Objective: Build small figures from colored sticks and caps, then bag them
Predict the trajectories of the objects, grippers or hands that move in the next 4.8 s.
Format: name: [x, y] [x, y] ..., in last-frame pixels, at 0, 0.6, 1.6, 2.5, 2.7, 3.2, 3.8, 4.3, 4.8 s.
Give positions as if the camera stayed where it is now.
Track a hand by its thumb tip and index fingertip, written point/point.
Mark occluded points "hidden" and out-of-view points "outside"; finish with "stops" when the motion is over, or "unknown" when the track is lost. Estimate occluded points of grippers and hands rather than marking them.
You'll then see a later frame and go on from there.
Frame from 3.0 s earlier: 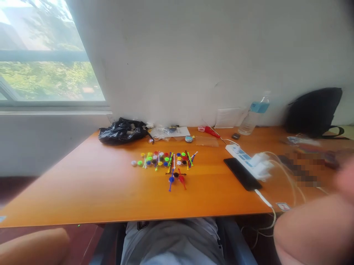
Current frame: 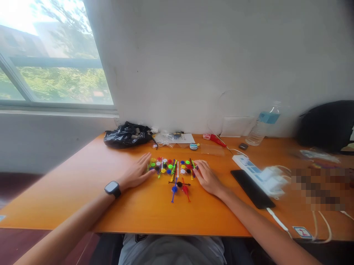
left hand: [154, 171]/[153, 155] [165, 169]/[164, 157] [161, 169]/[164, 159] [166, 164]/[168, 156] [167, 164]/[168, 154] [175, 166]/[179, 160] [176, 165]/[175, 163] [176, 166]/[184, 161] [179, 176]/[183, 173]
right hand: [196, 169]/[192, 163] [196, 168]/[192, 163] [159, 170]/[164, 159] [165, 164]/[166, 155] [165, 162]/[167, 151] [187, 168]/[184, 157] [182, 170]/[182, 160] [182, 163]/[181, 155] [195, 169]/[194, 157]

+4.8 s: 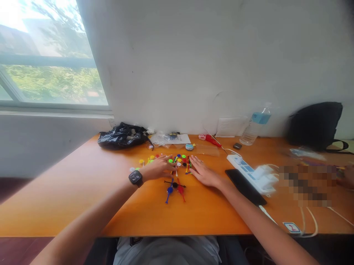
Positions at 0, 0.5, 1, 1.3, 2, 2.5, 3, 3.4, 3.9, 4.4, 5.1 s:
left hand: [174, 177]/[179, 173] [176, 171]/[178, 168] [175, 175]/[176, 174] [175, 172]/[177, 169] [174, 169]/[177, 167] [173, 168]/[177, 168] [173, 168]/[177, 167] [173, 168]/[177, 167] [173, 168]/[176, 169] [172, 166]/[176, 165] [143, 170]/[145, 157]
right hand: [190, 169]/[190, 157] [190, 166]/[187, 156] [192, 164]/[186, 160] [190, 168]/[187, 161] [199, 166]/[194, 163] [193, 164]/[189, 158] [194, 165]/[194, 166] [191, 166]/[189, 163] [194, 165]/[193, 166] [190, 166]/[189, 162] [193, 164]/[189, 164]

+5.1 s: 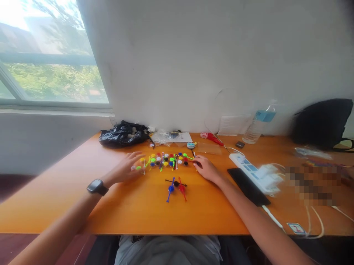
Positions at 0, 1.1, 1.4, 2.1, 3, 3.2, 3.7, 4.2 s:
blue, red and black stick-and-cap figure: [176, 187] [175, 187] [170, 194] [175, 181] [178, 177] [180, 177] [189, 176] [193, 179]
green stick-and-cap spinner: [139, 168] [142, 164] [142, 164] [140, 163] [146, 159] [147, 159] [145, 154] [145, 153]
white round cap: [133, 168] hidden hidden hidden hidden hidden [136, 161] hidden
left hand: [144, 169]/[146, 156] [144, 156]/[148, 152] [145, 156]/[146, 155] [142, 164]/[144, 163] [146, 163]/[145, 165] [145, 162]/[144, 165] [142, 157]/[140, 160] [140, 156]/[139, 160]
right hand: [194, 163]/[191, 163] [174, 191]/[170, 176] [170, 204]/[161, 192] [175, 190]/[169, 176] [179, 179]/[173, 176] [180, 178]/[175, 177] [187, 176]/[184, 176] [195, 192]/[188, 176]

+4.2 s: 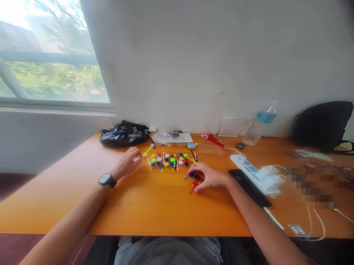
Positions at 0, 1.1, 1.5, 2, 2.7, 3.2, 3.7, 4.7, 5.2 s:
blue, red and black stick-and-cap figure: [195, 180] [210, 174] stops
green stick-and-cap spinner: [146, 153] [154, 151] [175, 168] [171, 170] [174, 173] [173, 175] [176, 172] stops
left hand: [141, 156]/[139, 160] [151, 154]/[147, 159] [175, 169]/[170, 175] [175, 173]/[176, 167] [176, 175]/[177, 173] [174, 177]/[174, 175] [174, 171]/[177, 171] [175, 174]/[170, 170] [175, 174]/[170, 171]
right hand: [196, 192]/[189, 177] [208, 180]/[208, 174] [187, 164]/[183, 158] [183, 167]/[181, 169] [179, 174]/[180, 176] [179, 176]/[180, 179] [181, 170]/[181, 173] [186, 166]/[191, 184] [185, 167]/[186, 183]

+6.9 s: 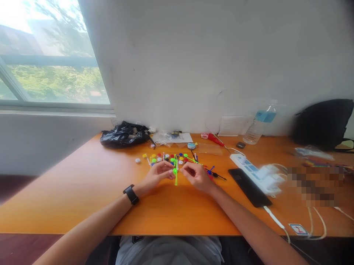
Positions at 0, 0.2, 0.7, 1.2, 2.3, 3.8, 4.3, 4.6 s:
green stick-and-cap spinner: [176, 172] [176, 172] [176, 174] [175, 170] [174, 169] [177, 175] [177, 179] [177, 179]
left hand: [174, 172]/[175, 169] [174, 172]/[175, 169] [176, 173]/[178, 170] [175, 173]/[174, 168] [175, 172]/[173, 169] [177, 176]/[178, 175] [174, 175]/[176, 176] [176, 181]/[178, 180]
right hand: [182, 170]/[184, 176] [181, 171]/[183, 170] [180, 174]/[180, 174] [182, 167]/[178, 164] [182, 169]/[180, 171] [179, 176]/[177, 175] [181, 180]/[181, 181] [180, 180]/[179, 179]

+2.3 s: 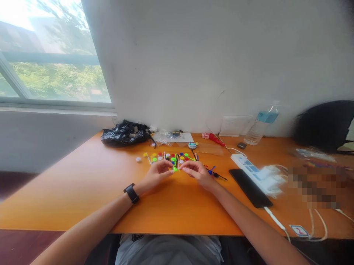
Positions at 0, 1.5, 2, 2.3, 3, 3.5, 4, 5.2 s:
green stick-and-cap spinner: [175, 169] [178, 175] [178, 179] stops
left hand: [176, 171]/[174, 168] [178, 175]/[179, 174] [175, 174]/[177, 175] [177, 180]/[179, 180] [174, 181]/[176, 181] [172, 171]/[174, 168] [172, 167]/[173, 168] [149, 159]/[148, 158]
right hand: [183, 168]/[181, 171] [179, 175]/[178, 174] [182, 180]/[181, 181] [181, 179]/[179, 178] [179, 178]/[179, 177] [183, 167]/[192, 187] [186, 160]/[189, 179] [187, 160]/[186, 177]

